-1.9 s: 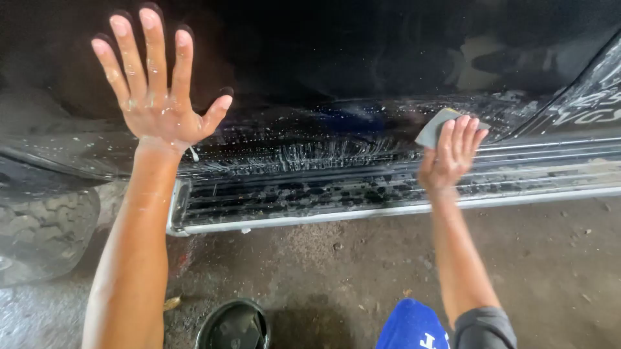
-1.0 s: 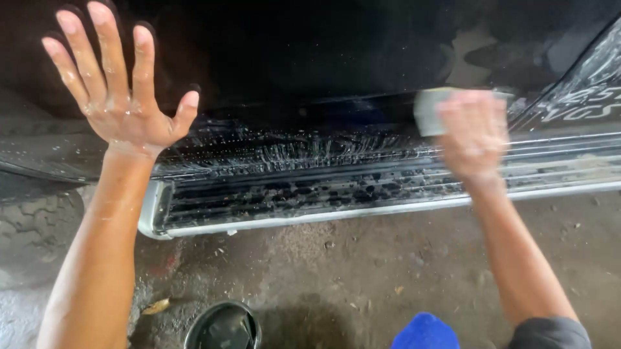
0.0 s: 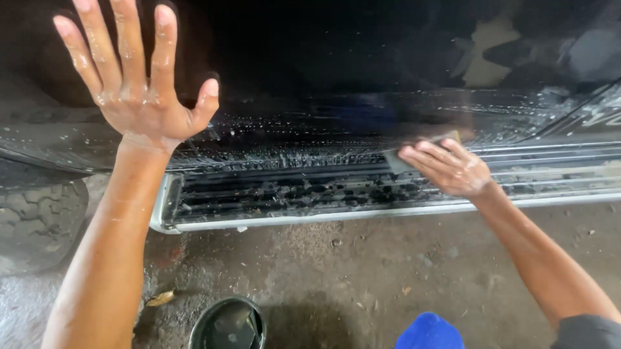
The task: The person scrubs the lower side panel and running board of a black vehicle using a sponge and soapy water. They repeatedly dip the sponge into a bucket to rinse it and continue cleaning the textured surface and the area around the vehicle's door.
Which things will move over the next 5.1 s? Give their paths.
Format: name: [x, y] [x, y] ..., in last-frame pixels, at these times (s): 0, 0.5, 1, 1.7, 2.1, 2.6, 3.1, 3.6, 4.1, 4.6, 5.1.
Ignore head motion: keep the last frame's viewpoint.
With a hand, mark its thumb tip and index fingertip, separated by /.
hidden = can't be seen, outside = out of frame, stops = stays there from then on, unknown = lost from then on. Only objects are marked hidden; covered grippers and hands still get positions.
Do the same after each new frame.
gray and yellow sponge pad: [419, 152] [396, 169] [394, 167] [316, 148] [415, 140] [426, 133] [444, 124] [479, 102] [501, 65] [516, 97] [428, 126]
left hand: [208, 81]/[163, 10] [207, 80]/[168, 10] [204, 85]/[170, 17] [207, 81]/[168, 13] [208, 76]/[162, 6] [205, 74]/[159, 5] [199, 73]/[153, 9] [189, 65]/[140, 0] [184, 57]/outside [180, 63]/outside [185, 63]/[159, 2]
right hand: [412, 152]/[388, 151] [398, 152]/[373, 152] [389, 159]/[371, 157] [327, 151]/[302, 152] [386, 142]/[366, 138] [393, 137]/[378, 130] [404, 123]/[395, 112] [425, 120]/[435, 96] [437, 96]/[470, 66] [451, 122]/[491, 101] [390, 141]/[407, 120]

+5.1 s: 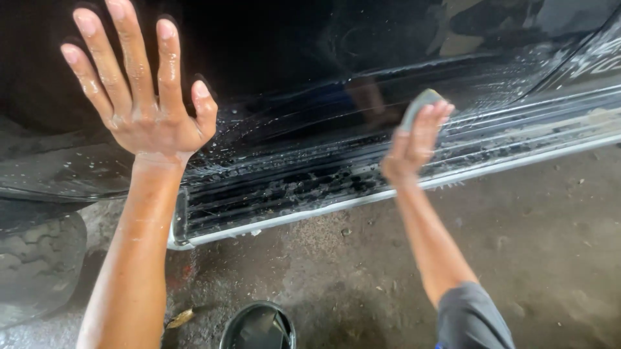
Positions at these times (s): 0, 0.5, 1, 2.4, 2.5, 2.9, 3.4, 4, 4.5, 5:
gray and yellow sponge pad: [421, 111] [419, 111] [487, 78] [426, 117] [464, 103] [496, 96] [511, 94] [436, 109] [437, 117] [476, 93]
left hand: [191, 79]/[162, 21] [190, 79]/[159, 22] [189, 81]/[161, 23] [198, 83]/[177, 17] [198, 78]/[176, 15] [202, 79]/[179, 13] [202, 78]/[178, 20] [204, 78]/[179, 20] [205, 81]/[183, 23] [200, 87]/[177, 23]
right hand: [387, 130]/[402, 108] [382, 132]/[392, 110] [440, 107]/[463, 87] [398, 137]/[443, 112] [421, 135]/[465, 106] [440, 126]/[485, 100] [450, 122]/[497, 97] [413, 138]/[451, 111] [405, 135]/[444, 117] [442, 132]/[485, 92]

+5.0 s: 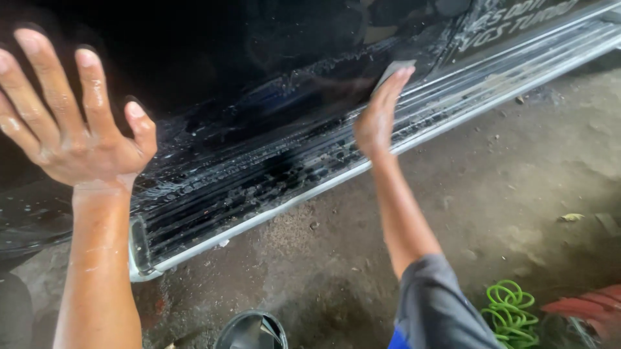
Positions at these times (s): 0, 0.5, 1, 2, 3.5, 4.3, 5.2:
gray and yellow sponge pad: [393, 75] [498, 21] [464, 4] [436, 53] [224, 125] [327, 283] [367, 103]
left hand: [127, 111]/[87, 52] [119, 112]/[71, 54] [84, 136]/[78, 129] unknown
right hand: [375, 114]/[399, 72] [472, 52]/[487, 22] [432, 44]/[463, 20] [410, 73]/[435, 58] [252, 139]/[254, 102] [333, 275]/[316, 262] [397, 160]/[389, 150]

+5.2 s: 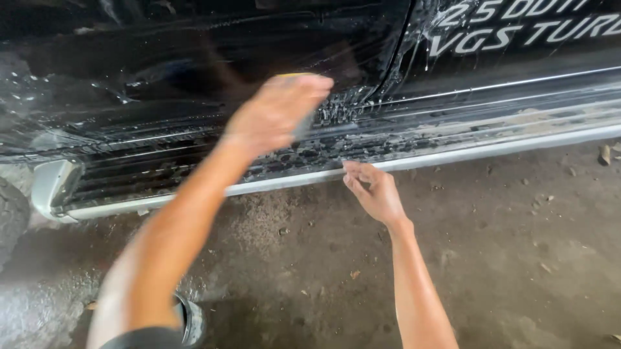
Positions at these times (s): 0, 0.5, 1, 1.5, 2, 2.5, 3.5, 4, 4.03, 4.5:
gray and yellow sponge pad: [301, 107] [336, 100] [369, 97] [363, 98] [356, 101] [350, 94] [320, 112] [335, 105] [319, 109] [380, 89]
left hand: [289, 110]/[322, 84] [314, 109]/[355, 82] [346, 98]/[389, 79] [334, 100]/[376, 82] [329, 110]/[356, 82] [318, 96]/[360, 69] [288, 121]/[331, 94] [304, 105]/[340, 86] [296, 107]/[326, 86] [343, 101]/[384, 72]
right hand: [343, 182]/[342, 168] [347, 163]/[377, 122] [326, 165]/[344, 134] [326, 166]/[342, 139] [322, 163]/[342, 139] stops

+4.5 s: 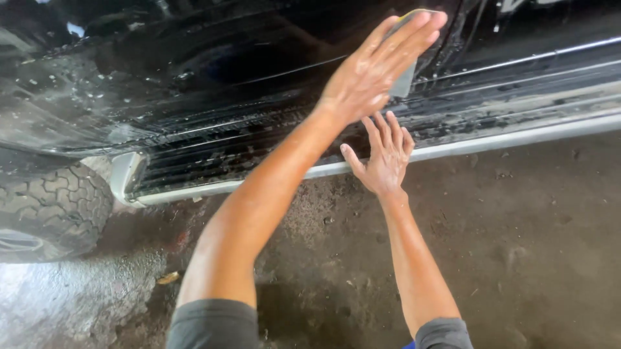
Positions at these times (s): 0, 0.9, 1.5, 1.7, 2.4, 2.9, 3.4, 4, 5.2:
gray and yellow sponge pad: [408, 56] [418, 39] [368, 33] [380, 22] [395, 24] [408, 26] [382, 44] [310, 78] [276, 116]
left hand: [366, 75]/[411, 35] [390, 58]/[431, 8] [360, 61]/outside [389, 41]/outside unknown
right hand: [344, 147]/[366, 118] [344, 152]/[361, 119] [343, 152]/[361, 119] [344, 150]/[362, 117] [348, 149]/[368, 116] [348, 149]/[368, 117] [352, 140]/[369, 117] stops

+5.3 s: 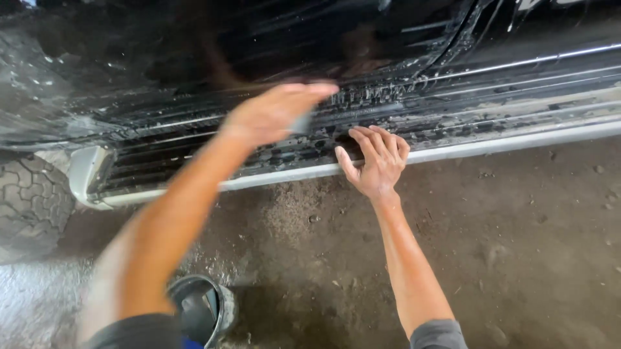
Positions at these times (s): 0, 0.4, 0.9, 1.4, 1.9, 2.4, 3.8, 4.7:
gray and yellow sponge pad: [301, 112] [264, 125] [277, 122] [263, 157] [223, 295] [237, 298] [315, 98] [349, 96]
left hand: [294, 105]/[328, 82] [272, 128]/[301, 99] [261, 129]/[293, 101] [267, 194]/[288, 162] [234, 317]/[237, 303] [238, 315]/[242, 307] [298, 96]/[327, 72] [321, 93]/[355, 66]
right hand: [341, 146]/[355, 132] [345, 143]/[358, 133] [349, 147]/[363, 137] [299, 169]/[300, 155] [229, 322]/[231, 317] [209, 308]/[218, 305] [390, 126]/[393, 125] [384, 132]/[389, 132]

